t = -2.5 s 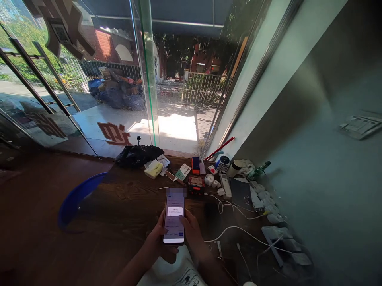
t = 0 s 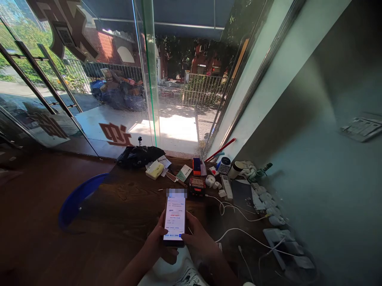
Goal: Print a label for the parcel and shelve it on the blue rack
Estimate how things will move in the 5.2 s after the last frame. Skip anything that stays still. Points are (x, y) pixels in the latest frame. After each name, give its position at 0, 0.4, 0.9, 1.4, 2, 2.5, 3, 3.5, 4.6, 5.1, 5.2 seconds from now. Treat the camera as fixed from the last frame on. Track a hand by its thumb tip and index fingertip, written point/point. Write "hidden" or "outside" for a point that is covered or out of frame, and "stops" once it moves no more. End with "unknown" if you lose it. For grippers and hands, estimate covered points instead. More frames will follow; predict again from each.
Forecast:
right hand: (182, 239)/(175, 212) (184, 233)/(175, 213) (183, 232)/(175, 213) (182, 232)/(174, 212) (180, 235)/(173, 212) (179, 233)/(172, 209) (181, 233)/(173, 209) (181, 231)/(173, 209) unknown

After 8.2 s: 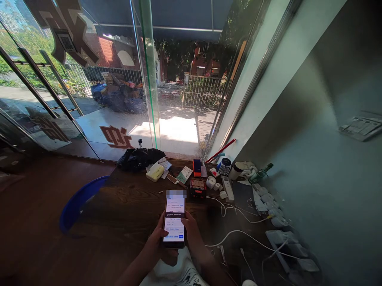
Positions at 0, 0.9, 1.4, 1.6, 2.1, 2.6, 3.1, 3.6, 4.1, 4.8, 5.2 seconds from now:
right hand: (180, 218)/(175, 214) (184, 213)/(180, 202) unknown

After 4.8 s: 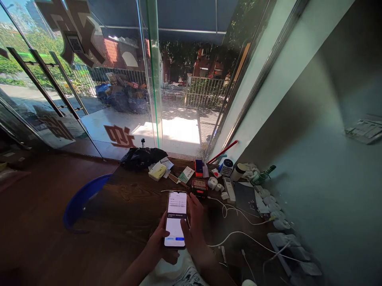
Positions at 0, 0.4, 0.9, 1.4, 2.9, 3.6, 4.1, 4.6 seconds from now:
smartphone: (176, 219) (176, 218) (176, 217) (176, 218) (103, 237) (111, 232) (145, 217) (176, 209)
left hand: (168, 232)/(169, 209) (167, 232)/(169, 210) (168, 231)/(169, 210) (168, 230)/(169, 209) (99, 268)/(98, 229) (101, 253)/(108, 226) (137, 233)/(141, 210) (172, 222)/(169, 203)
right hand: (182, 217)/(187, 197) (182, 216)/(176, 214) (182, 229)/(176, 214) (182, 241)/(176, 215) unknown

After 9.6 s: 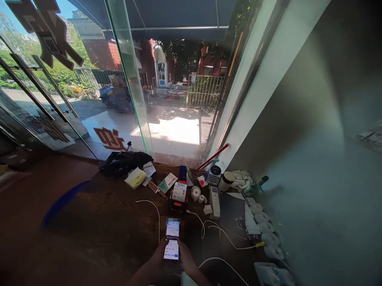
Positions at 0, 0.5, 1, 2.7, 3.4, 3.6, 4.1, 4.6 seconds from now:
smartphone: (172, 239) (172, 241) (172, 241) (170, 237) (161, 236) (161, 240) stops
printed shipping label strip: (179, 192) (179, 192) (179, 192) (147, 224) (146, 234) (141, 236) (141, 229) (141, 229)
left hand: (174, 233)/(178, 238) (161, 210)/(162, 211) unknown
right hand: (175, 236)/(171, 245) (183, 232)/(184, 233) (186, 225)/(191, 236) (164, 255)/(177, 232) (162, 217)/(161, 225) (164, 219)/(162, 229) (166, 221)/(162, 229) (166, 234)/(164, 233)

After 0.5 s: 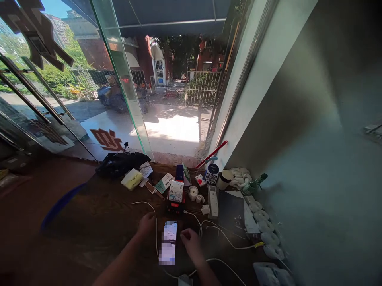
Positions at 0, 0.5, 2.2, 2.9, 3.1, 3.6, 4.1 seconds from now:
smartphone: (169, 243) (169, 243) (167, 239) (156, 239) (157, 243) stops
printed shipping label strip: (176, 191) (176, 191) (145, 226) (144, 235) (139, 238) (139, 230) (139, 231)
right hand: (179, 233)/(181, 234) (183, 226)/(188, 237) (162, 257)/(175, 233) (158, 219)/(157, 227) (161, 221)/(158, 231) (162, 222)/(158, 231) (161, 237)/(160, 236)

